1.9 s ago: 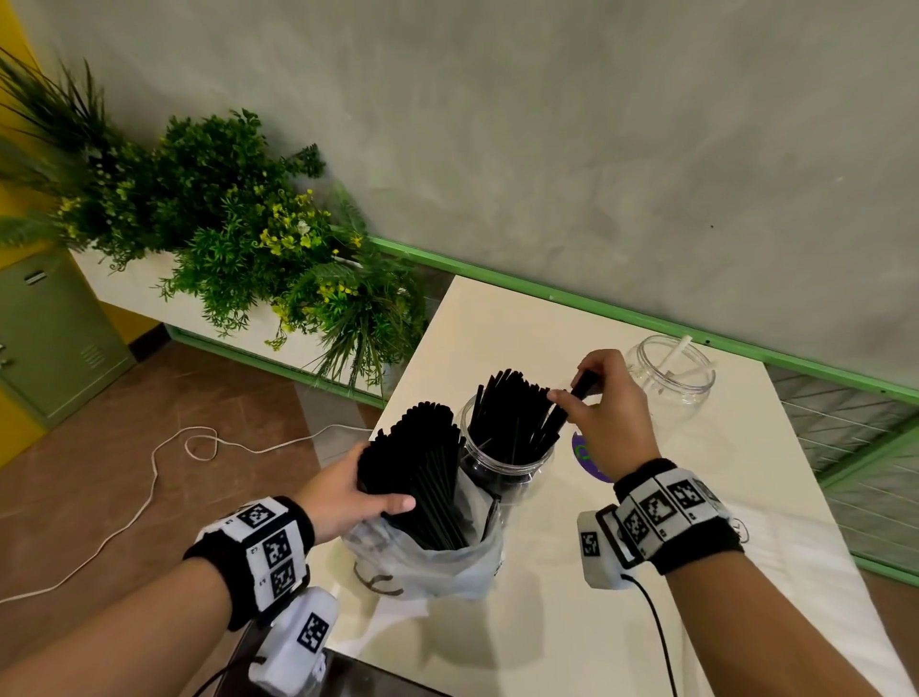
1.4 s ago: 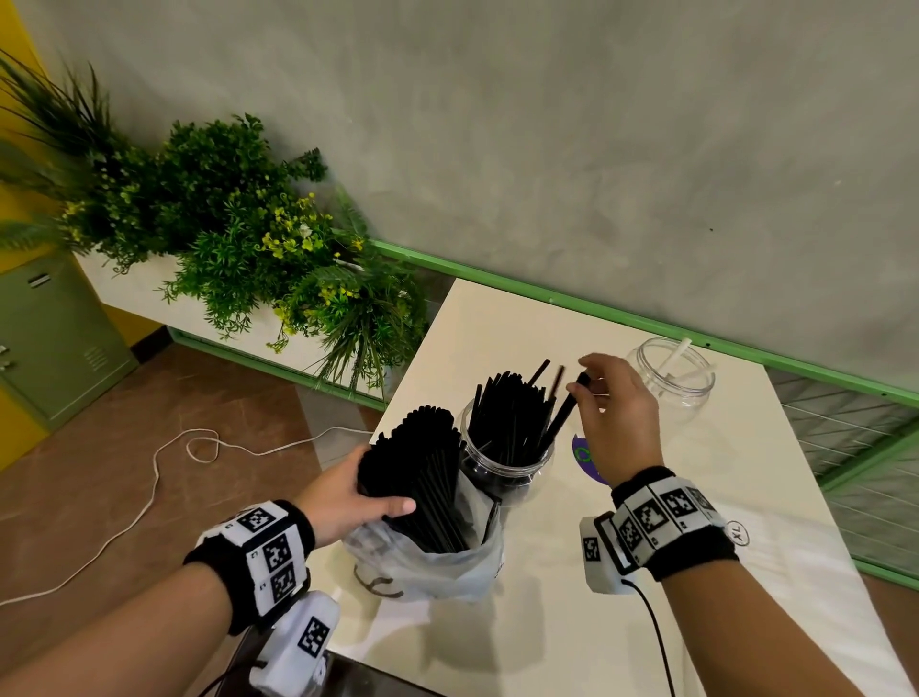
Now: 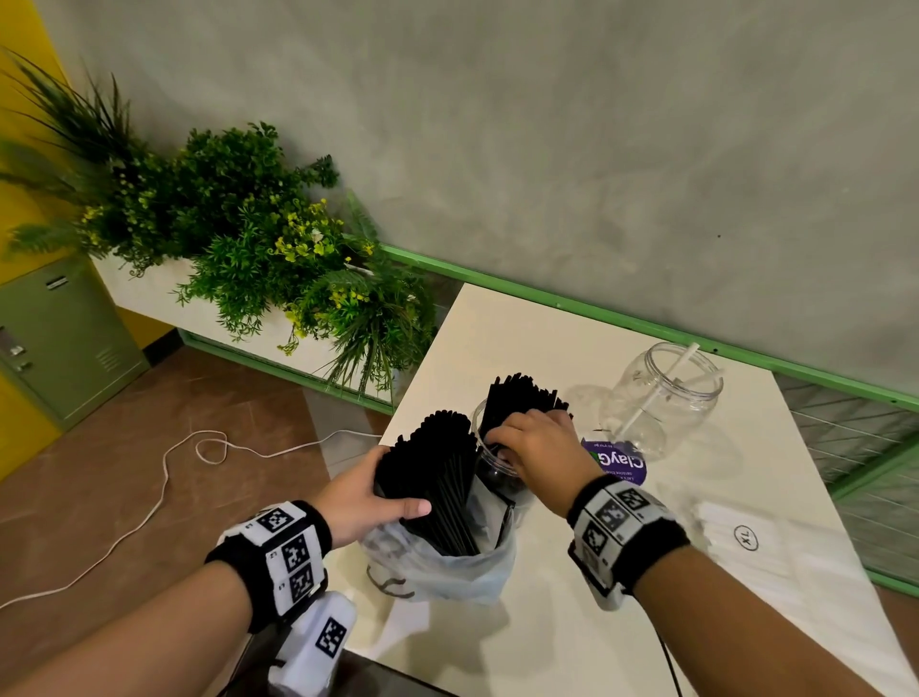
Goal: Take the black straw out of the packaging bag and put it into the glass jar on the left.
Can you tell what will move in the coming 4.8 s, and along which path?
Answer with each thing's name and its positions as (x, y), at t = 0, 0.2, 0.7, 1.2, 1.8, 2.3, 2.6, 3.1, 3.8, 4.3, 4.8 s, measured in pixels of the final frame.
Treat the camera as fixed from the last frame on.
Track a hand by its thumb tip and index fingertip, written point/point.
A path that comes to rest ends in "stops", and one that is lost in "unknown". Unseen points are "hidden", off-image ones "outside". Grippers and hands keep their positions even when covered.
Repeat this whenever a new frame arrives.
right hand: (504, 462)/(487, 447) (499, 404)/(491, 392) (544, 422)/(540, 423) (511, 448)/(565, 399) (562, 386)/(559, 370) (562, 437)/(567, 423) (526, 383)/(523, 378) (494, 405)/(509, 355) (500, 375)/(512, 378) (497, 391)/(507, 382) (500, 387)/(511, 369)

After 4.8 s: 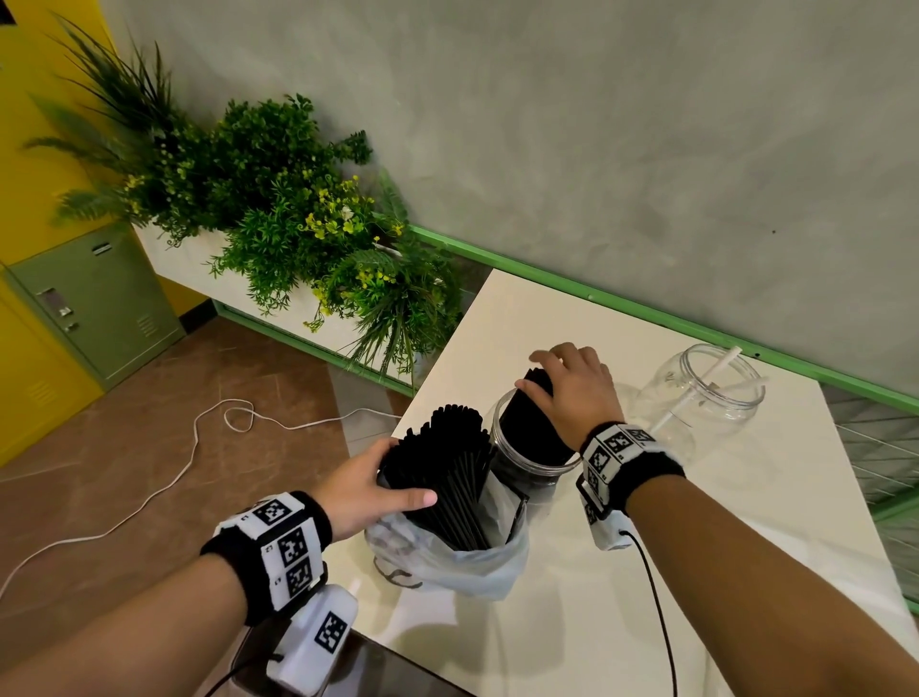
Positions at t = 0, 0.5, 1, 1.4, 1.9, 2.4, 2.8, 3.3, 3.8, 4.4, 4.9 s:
bunch of black straws: hidden hidden (475, 491) (499, 496) (515, 495) (537, 460) (544, 446) (618, 410) (607, 399) (580, 404) (529, 422)
right hand: (523, 381)/(536, 362) (441, 526)/(513, 434) (457, 502)/(478, 447) (464, 484)/(487, 482) (504, 480)/(522, 447) (562, 412)/(577, 376) (567, 390)/(579, 350) (670, 337)/(709, 293) (662, 361)/(700, 336) (616, 364)/(638, 336) (516, 418)/(512, 397)

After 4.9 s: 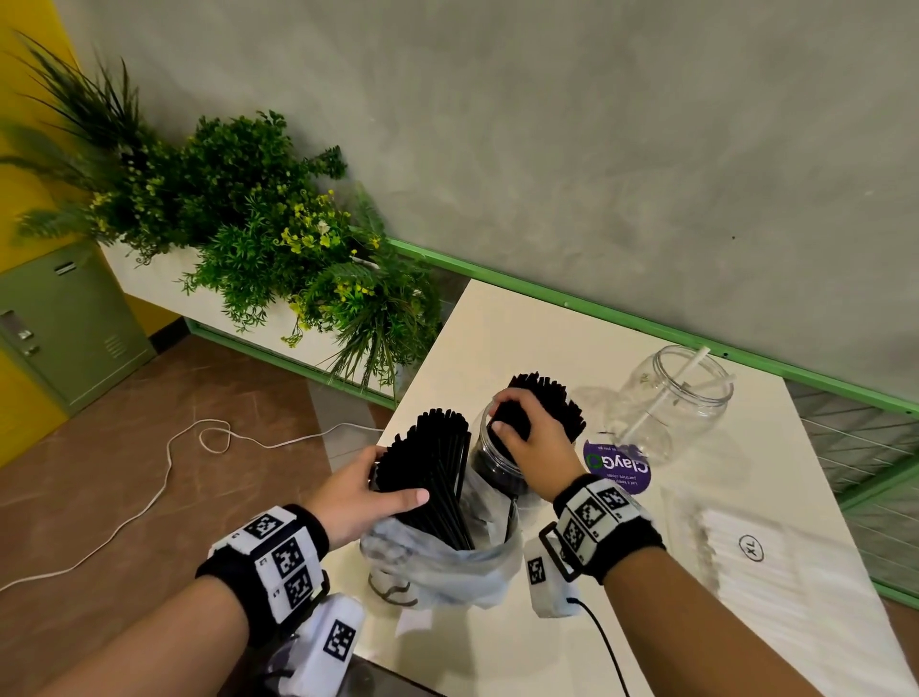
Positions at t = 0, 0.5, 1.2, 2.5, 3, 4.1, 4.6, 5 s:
bunch of black straws: (511, 427) (531, 426) hidden hidden hidden hidden hidden hidden
right hand: (498, 423)/(493, 403) (533, 427)/(527, 390) (558, 441)/(544, 403) (558, 390)/(558, 379) (489, 433)/(480, 400) (521, 385)/(525, 374) (502, 388)/(517, 386) (513, 382)/(515, 369)

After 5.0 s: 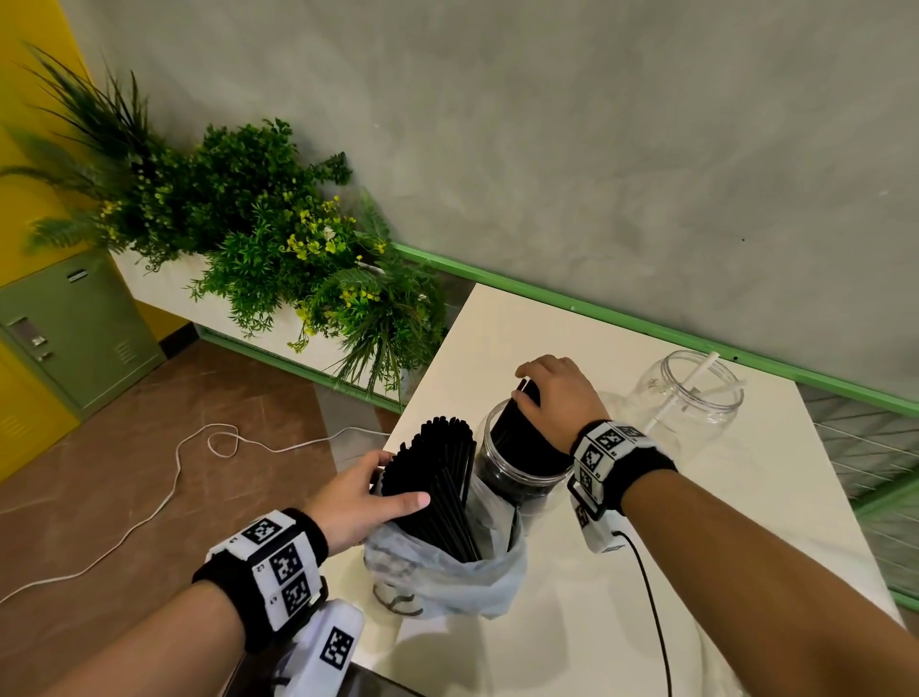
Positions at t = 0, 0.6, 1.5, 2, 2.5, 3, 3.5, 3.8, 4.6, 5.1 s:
bunch of black straws: hidden hidden hidden hidden hidden (459, 495) (464, 486) (466, 489) (523, 433) (587, 410)
right hand: (518, 390)/(520, 376) (496, 425)/(490, 378) (535, 369)/(543, 374) (543, 409)/(548, 372) (449, 495)/(484, 416) (433, 487)/(447, 476) (444, 470)/(464, 440) (446, 465)/(459, 465) (538, 357)/(548, 329) (632, 330)/(656, 302)

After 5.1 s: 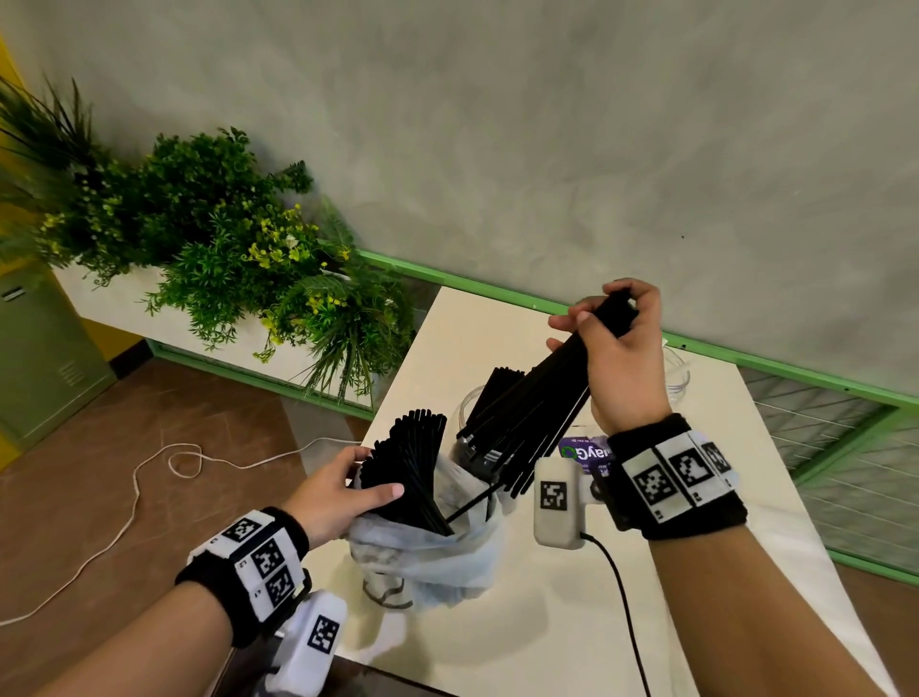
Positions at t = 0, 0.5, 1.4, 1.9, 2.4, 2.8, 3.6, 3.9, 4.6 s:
bunch of black straws: (550, 389) (568, 355) (509, 412) hidden hidden hidden hidden hidden hidden
glass jar of black straws: (494, 458) (494, 458) (494, 458) (494, 458) (491, 455) (513, 465) stops
right hand: (585, 315)/(603, 288) (615, 305)/(643, 279) (501, 395)/(510, 383) (524, 445)/(529, 403) (502, 451)/(524, 402) (526, 441)/(571, 384) (508, 425)/(515, 383) (548, 371)/(517, 347) (541, 368)/(528, 366)

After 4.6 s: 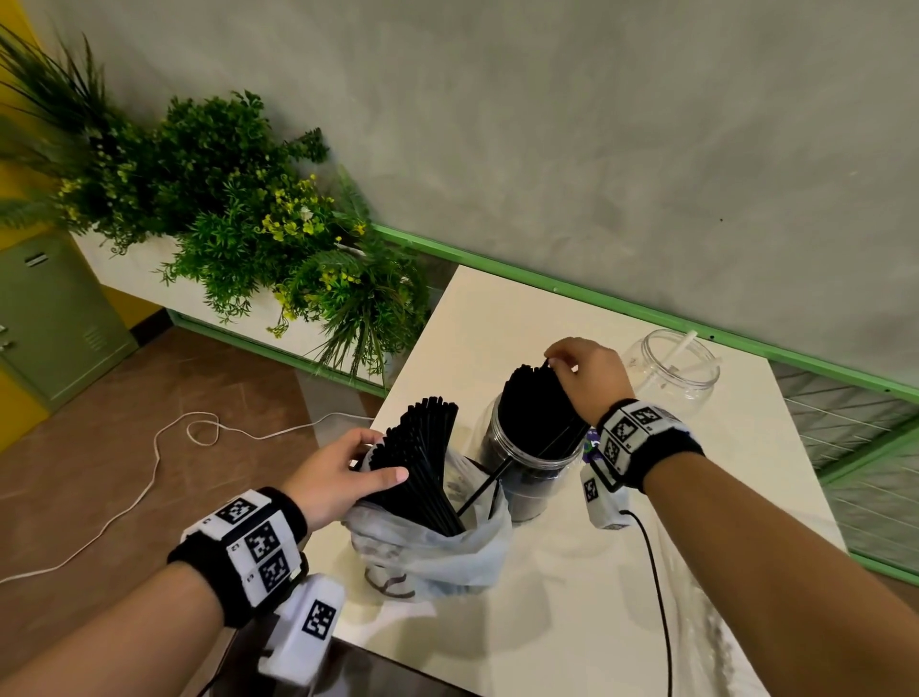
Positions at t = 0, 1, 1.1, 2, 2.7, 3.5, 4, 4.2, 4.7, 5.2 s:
bunch of black straws: hidden hidden hidden hidden (435, 471) (505, 417) (594, 349) (611, 346) (588, 383) (583, 396)
left hand: (405, 476)/(392, 447) (404, 479)/(385, 448) (400, 475)/(385, 447) (405, 485)/(390, 452) (396, 502)/(389, 460) (406, 488)/(396, 451) (408, 486)/(396, 450) (409, 486)/(396, 451) (400, 483)/(395, 449) (398, 485)/(393, 452)
right hand: (561, 359)/(547, 356) (490, 400)/(509, 380) (495, 387)/(523, 376) (484, 472)/(486, 447) (412, 450)/(418, 448) (515, 350)/(535, 321) (637, 279)/(678, 262) (654, 279)/(701, 259) (613, 329)/(654, 310) (569, 369)/(621, 337)

